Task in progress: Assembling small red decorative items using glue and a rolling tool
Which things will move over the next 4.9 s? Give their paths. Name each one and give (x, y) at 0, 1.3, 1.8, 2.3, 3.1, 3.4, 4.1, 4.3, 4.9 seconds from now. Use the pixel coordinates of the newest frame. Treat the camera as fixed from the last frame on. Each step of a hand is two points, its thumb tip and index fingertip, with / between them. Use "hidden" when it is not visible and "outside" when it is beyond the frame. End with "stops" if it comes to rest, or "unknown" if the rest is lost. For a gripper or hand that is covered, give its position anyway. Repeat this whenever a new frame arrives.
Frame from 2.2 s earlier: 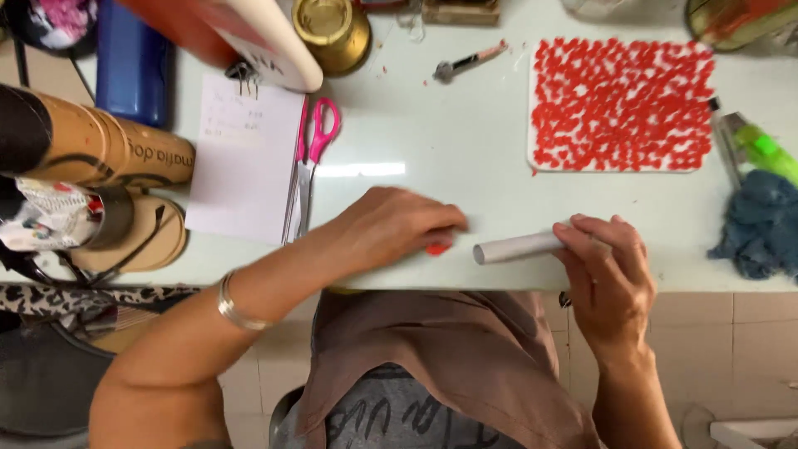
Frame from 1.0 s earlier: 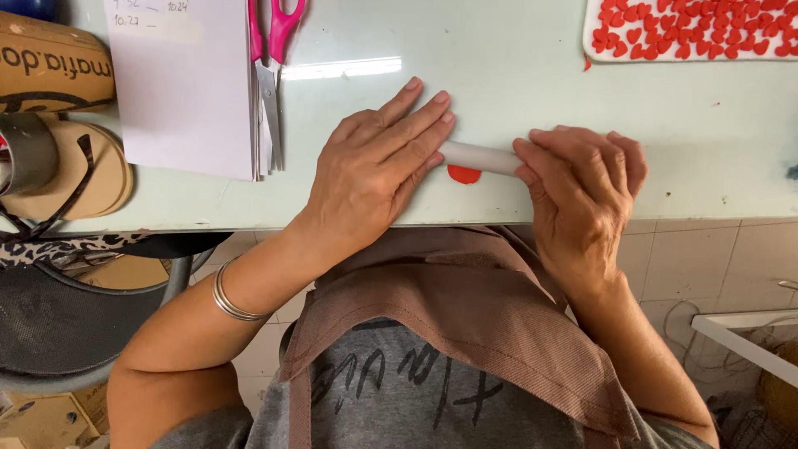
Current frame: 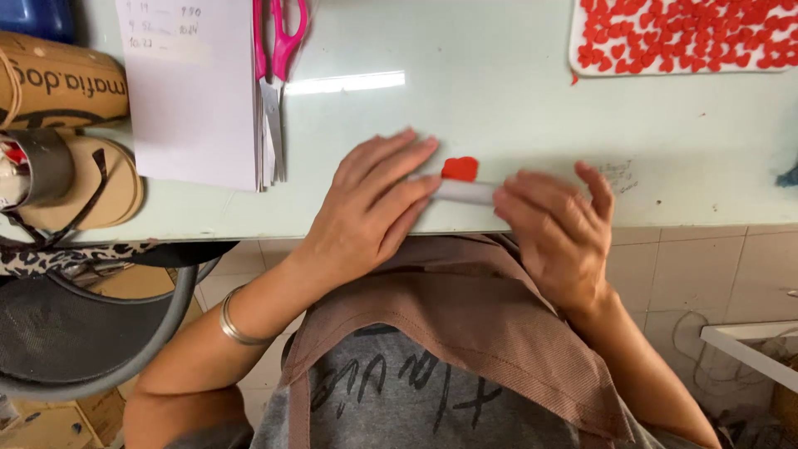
white tube roller: (484, 195) outside stops
flat piece of red clay: (460, 171) (473, 178) (461, 183) (462, 138) (447, 142) stops
small metal heart cutter: hidden hidden hidden hidden (572, 155) (549, 151) (525, 148) (467, 139) (452, 135)
left hand: (431, 197)/(440, 177) (468, 169)/(469, 178) (456, 161)/(468, 163) (460, 143)/(459, 124) (432, 172)/(419, 125) (443, 176)/(440, 140) (417, 168)/(415, 136) (427, 189)/(424, 154) (421, 185)/(419, 155)
right hand: (505, 203)/(496, 196) outside unknown

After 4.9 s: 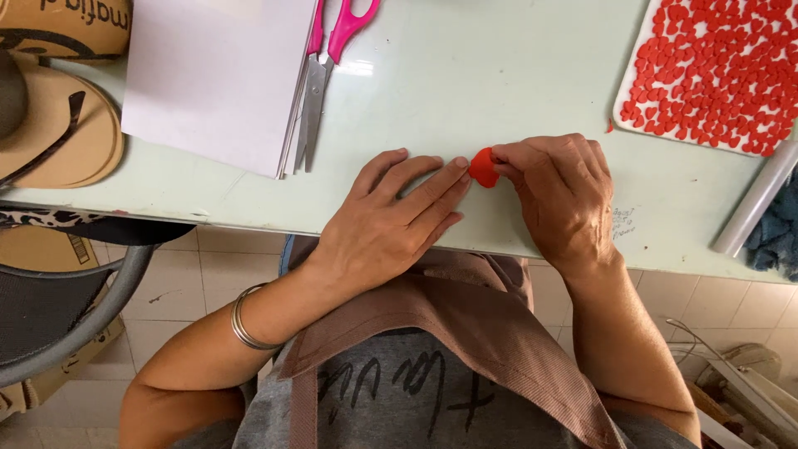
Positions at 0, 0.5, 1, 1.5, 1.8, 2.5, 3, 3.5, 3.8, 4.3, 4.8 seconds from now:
small metal heart cutter: (497, 161) (521, 162) (545, 164) (547, 212) hidden hidden hidden (623, 353) (619, 335) (614, 279) hidden
tiny red clay heart: hidden hidden hidden hidden hidden hidden hidden hidden hidden (594, 270) (558, 187)
left hand: (460, 205)/(468, 176) (464, 206)/(479, 174) (469, 207)/(478, 179) (537, 237)/(549, 206) outside unknown
right hand: (512, 147)/(497, 154) (506, 154)/(496, 152) (555, 161)/(548, 156) (555, 217)/(564, 216) (716, 306)/(649, 296) (733, 306)/(639, 291) (726, 330)/(642, 304) (609, 356)/(633, 322) (616, 326)/(631, 318) (636, 282)/(637, 267) (607, 205)/(596, 184)

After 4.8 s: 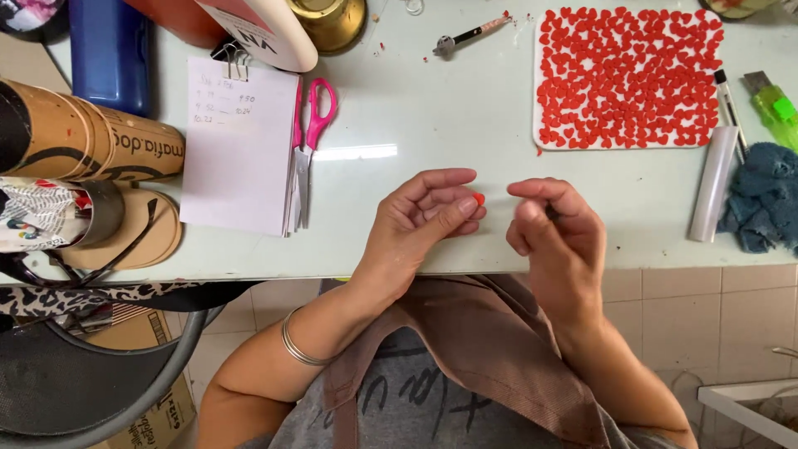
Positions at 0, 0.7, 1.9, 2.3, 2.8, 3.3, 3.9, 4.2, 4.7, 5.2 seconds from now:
tiny red clay heart: (479, 198) (484, 204) (631, 166) (713, 147) (692, 102) (582, 149) (624, 146) (600, 148) (594, 142) (593, 141)
left hand: (472, 205)/(472, 176) (479, 211)/(486, 203) (435, 200)/(435, 200) (408, 196)/(408, 207) (406, 194)/(411, 215) (411, 193)/(415, 217) stops
right hand: (524, 206)/(516, 192) (493, 209)/(496, 202) (640, 164)/(635, 174) (722, 147)/(727, 143) (693, 98)/(706, 90) (587, 151)/(597, 144) (626, 145)/(635, 142) (604, 147)/(611, 144) (596, 145)/(607, 140) (594, 146)/(600, 137)

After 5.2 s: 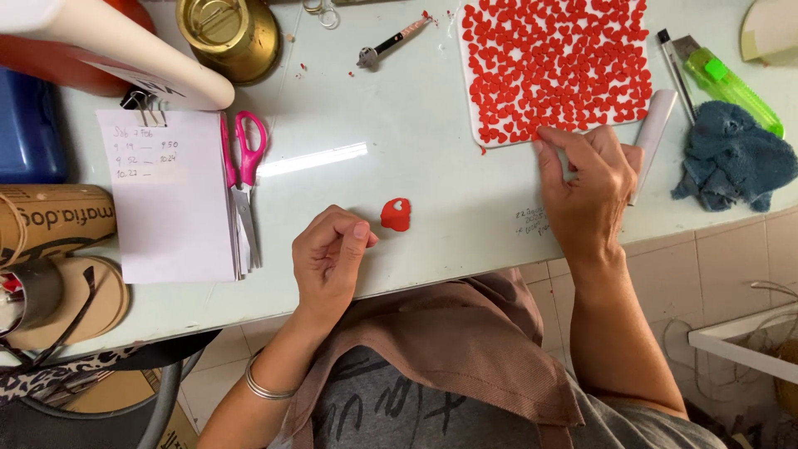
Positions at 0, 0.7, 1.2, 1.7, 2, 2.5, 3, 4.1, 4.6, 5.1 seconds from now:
white tube roller: (650, 141) (650, 141) (650, 141) (650, 141) (650, 141) (650, 141) (650, 141) (423, 226) (414, 213) (422, 238)
left hand: (364, 221)/(371, 243) (364, 225)/(371, 245) (361, 224)/(369, 243) (365, 223)/(372, 245) (364, 226)/(372, 245) (362, 230)/(357, 201) (399, 249)/(388, 216) (394, 230)/(379, 184) (371, 183)/(364, 138) (377, 209)/(382, 177)
right hand: (538, 140)/(542, 130) (543, 128)/(549, 126) (565, 130)/(564, 129) (545, 137)/(546, 129) (543, 135)/(559, 131) (515, 191)/(512, 175) (483, 202)/(482, 199) (432, 227)/(433, 209) (435, 210)/(422, 197) (449, 242)/(448, 222)

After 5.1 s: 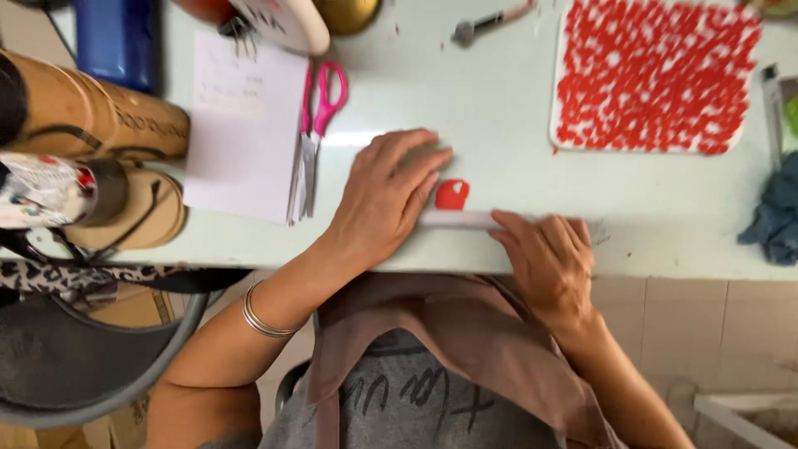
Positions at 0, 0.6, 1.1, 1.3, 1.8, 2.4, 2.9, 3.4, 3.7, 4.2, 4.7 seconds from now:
white tube roller: (474, 221) (624, 210) (635, 197) (635, 197) (619, 196) (642, 194) stops
small metal heart cutter: hidden hidden hidden (580, 231) hidden hidden hidden (584, 204) (503, 213) (443, 194) (432, 193)
left hand: (437, 183)/(449, 153) (460, 188)/(455, 187) (453, 199)/(459, 191) (462, 208)/(467, 195) (456, 197)/(458, 185) (450, 186)/(460, 184) (441, 187)/(449, 179) (425, 183)/(438, 174) (403, 196)/(413, 188) (397, 198)/(402, 194) (394, 197)/(397, 198)
right hand: (498, 232)/(502, 212) (653, 235)/(675, 216) (617, 254)/(598, 244) (590, 246)/(588, 230) (587, 216)/(586, 216) (616, 207)/(625, 203) (612, 204)/(621, 201) (590, 204)/(594, 201) (505, 211)/(508, 210) (451, 195)/(449, 201) (435, 193)/(435, 201)

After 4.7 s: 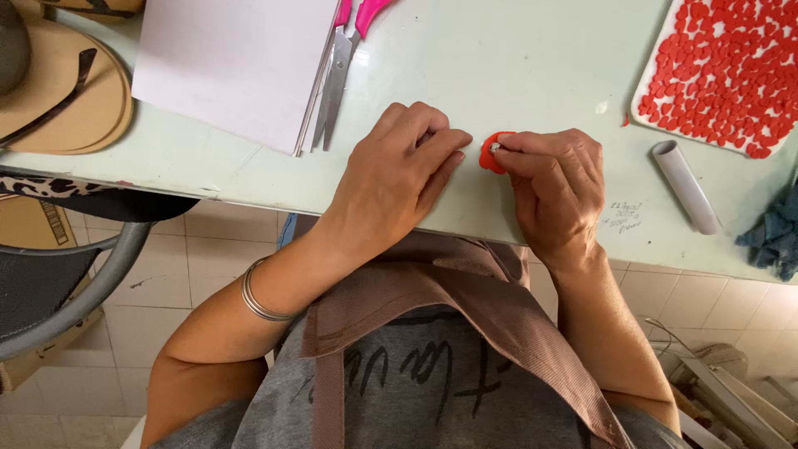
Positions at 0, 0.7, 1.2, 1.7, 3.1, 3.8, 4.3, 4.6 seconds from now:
small metal heart cutter: (496, 148) hidden hidden hidden (536, 161) hidden hidden hidden
left hand: (460, 147)/(461, 148) (474, 157)/(481, 143) (475, 151)/(484, 133) (476, 147)/(481, 140) (505, 175)/(511, 141) unknown
right hand: (502, 150)/(497, 159) (511, 168)/(506, 156) (504, 157)/(511, 141) (508, 163)/(511, 152) (548, 162)/(557, 163) (721, 275)/(740, 263) (702, 262)/(721, 256) (703, 287)/(717, 287)

